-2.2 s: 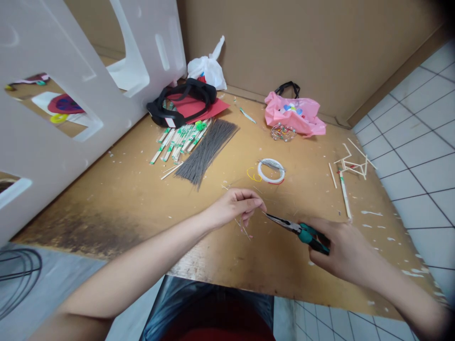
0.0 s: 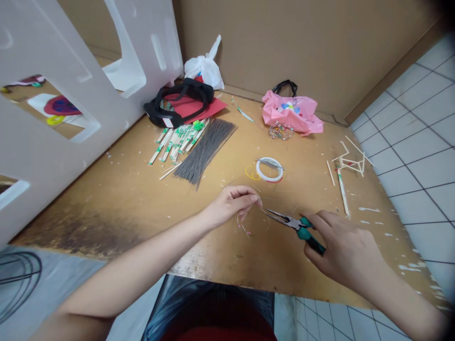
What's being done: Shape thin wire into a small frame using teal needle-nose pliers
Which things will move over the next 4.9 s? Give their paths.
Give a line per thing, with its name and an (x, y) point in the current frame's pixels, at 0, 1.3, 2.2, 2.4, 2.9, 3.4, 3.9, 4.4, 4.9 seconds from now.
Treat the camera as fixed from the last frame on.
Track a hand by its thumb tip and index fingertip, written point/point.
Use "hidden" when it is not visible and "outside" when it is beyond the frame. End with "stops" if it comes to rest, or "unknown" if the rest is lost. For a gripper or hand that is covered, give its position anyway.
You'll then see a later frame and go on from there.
teal needle-nose pliers: (299, 225) (299, 236) (295, 235) (294, 237) (294, 235) (294, 232) (298, 228) (291, 224) (286, 219)
thin bent wire piece: (256, 214) (255, 216) (255, 216) (255, 216) (257, 208) (259, 200) (259, 200) (261, 200) (263, 197)
right hand: (311, 237)/(302, 215) (313, 254)/(300, 245) (310, 255)/(289, 241) (309, 255)/(292, 245) (305, 253)/(286, 238) (297, 245)/(287, 228) (300, 241)/(293, 223) (292, 238)/(285, 219) (286, 233)/(282, 214)

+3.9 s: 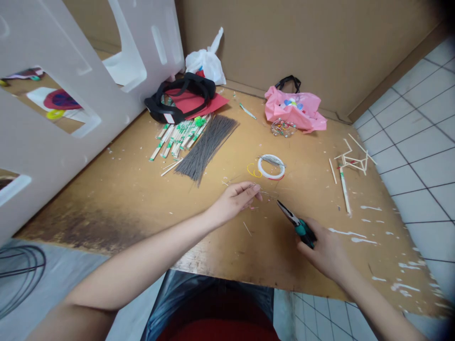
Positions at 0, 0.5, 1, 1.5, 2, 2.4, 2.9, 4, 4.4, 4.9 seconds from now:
teal needle-nose pliers: (299, 225) (292, 222) (288, 217) (284, 214) (289, 214) (288, 212) (285, 211) (312, 212) (290, 201) (306, 188)
thin bent wire piece: (262, 197) (263, 197) (265, 194) (262, 193) (265, 194) (261, 189) (259, 192) (266, 194) (267, 196) (270, 185)
left hand: (263, 186)/(260, 200) (263, 186)/(260, 201) (264, 192)/(261, 205) (261, 188)/(255, 204) (262, 190)/(258, 204) (260, 183)/(256, 201) (263, 186)/(257, 199) (260, 195)/(257, 203) (261, 195)/(256, 204) (264, 191)/(263, 187)
right hand: (301, 238)/(294, 221) (294, 235)/(287, 216) (288, 230)/(284, 211) (284, 226)/(282, 207) (288, 224)/(287, 208) (287, 223)/(287, 207) (284, 219)/(286, 201) (315, 226)/(308, 206) (283, 218)/(275, 201) (305, 204)/(287, 195)

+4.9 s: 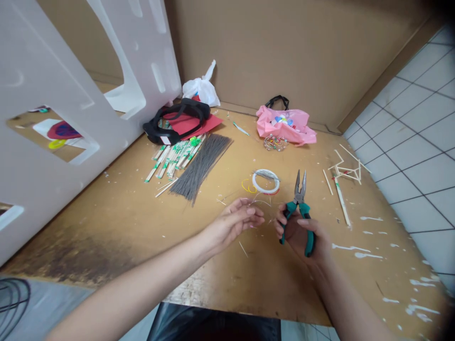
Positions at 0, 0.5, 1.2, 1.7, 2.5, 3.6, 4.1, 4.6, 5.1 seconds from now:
teal needle-nose pliers: (298, 204) (292, 210) (287, 218) (281, 225) (293, 219) (277, 226) stops
thin bent wire piece: (262, 203) (263, 214) (264, 216) (263, 219) (254, 207) (252, 203) stops
left hand: (255, 210)/(256, 204) (261, 214)/(263, 229) (263, 216)/(258, 222) (264, 221)/(261, 223) (253, 207)/(252, 213) (247, 208)/(253, 208) (246, 208)/(251, 210) stops
right hand: (298, 221)/(281, 212) (291, 229)/(277, 216) (281, 235)/(273, 221) (278, 242)/(267, 222) (287, 235)/(281, 213) (279, 243)/(278, 221) (279, 237)/(280, 219) (281, 243)/(276, 220) (278, 234)/(281, 216)

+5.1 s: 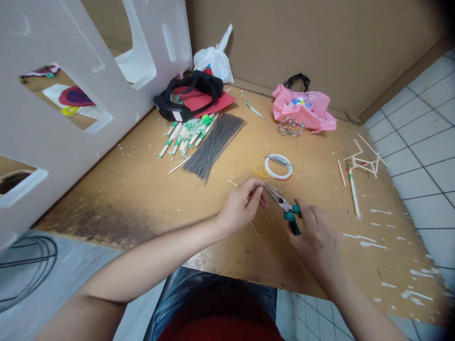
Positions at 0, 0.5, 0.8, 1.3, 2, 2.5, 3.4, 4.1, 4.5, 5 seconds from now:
teal needle-nose pliers: (289, 210) (292, 210) (291, 209) (291, 217) (277, 208) (275, 199) stops
thin bent wire piece: (265, 186) (266, 187) (266, 187) (264, 187) (265, 181) (268, 193) (273, 213) (275, 200) (276, 201) (272, 198)
left hand: (263, 189)/(265, 192) (264, 190)/(266, 192) (264, 190)/(266, 193) (263, 180)/(262, 184) (256, 174)/(259, 177) (266, 184)/(268, 189) (274, 209)/(269, 208) (271, 196)/(269, 193) (275, 212)/(271, 206) (274, 214)/(270, 208)
right hand: (291, 217)/(295, 201) (294, 217)/(297, 201) (293, 218)/(295, 199) (293, 230)/(290, 209) (280, 216)/(276, 199) (282, 199)/(279, 188) (284, 216)/(278, 219) (290, 202)/(285, 201) (295, 198)/(290, 199) (295, 199)/(290, 199)

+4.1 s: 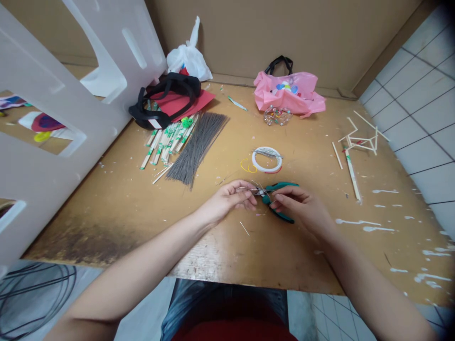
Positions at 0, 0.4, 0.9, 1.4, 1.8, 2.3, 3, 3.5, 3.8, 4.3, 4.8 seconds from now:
left hand: (253, 193)/(254, 190) (261, 210)/(259, 203) (261, 211)/(258, 205) (258, 210)/(257, 209) (255, 209)/(256, 208) (253, 211)/(255, 213) (258, 217)/(260, 221) (258, 203)/(254, 215) (260, 202)/(256, 214) (261, 206)/(258, 214) (260, 213)/(255, 217)

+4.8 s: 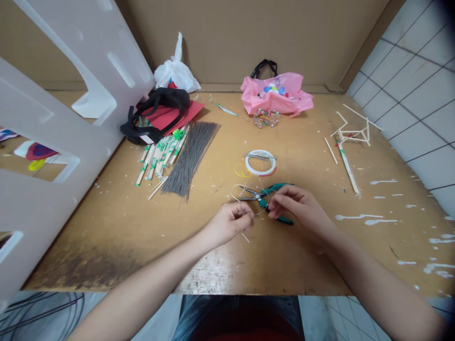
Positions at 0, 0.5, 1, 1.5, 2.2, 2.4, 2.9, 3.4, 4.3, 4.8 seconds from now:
teal needle-nose pliers: (261, 197) (261, 197) (261, 197) (261, 197) (261, 197) (261, 197) (261, 197) (264, 199) (276, 201) (275, 201)
thin bent wire piece: (250, 199) (256, 203) (256, 213) (253, 222) (260, 210) (259, 212) (245, 212) (240, 207) (237, 183) (238, 183)
left hand: (256, 218)/(252, 223) (256, 213)/(254, 211) (263, 217)/(261, 211) (250, 199)/(245, 200) (254, 216)/(261, 212) (254, 219)/(261, 214) (248, 200)/(252, 209) (241, 196)/(246, 204) (228, 192)/(234, 192) (227, 192)/(233, 192)
right hand: (274, 195)/(275, 203) (275, 195)/(274, 204) (260, 214)/(262, 224) (263, 208)/(261, 209) (263, 209)/(260, 212) (264, 209)/(262, 212) (267, 206)/(261, 200) (278, 213)/(269, 191) (284, 211)/(283, 196) (282, 212)/(283, 197)

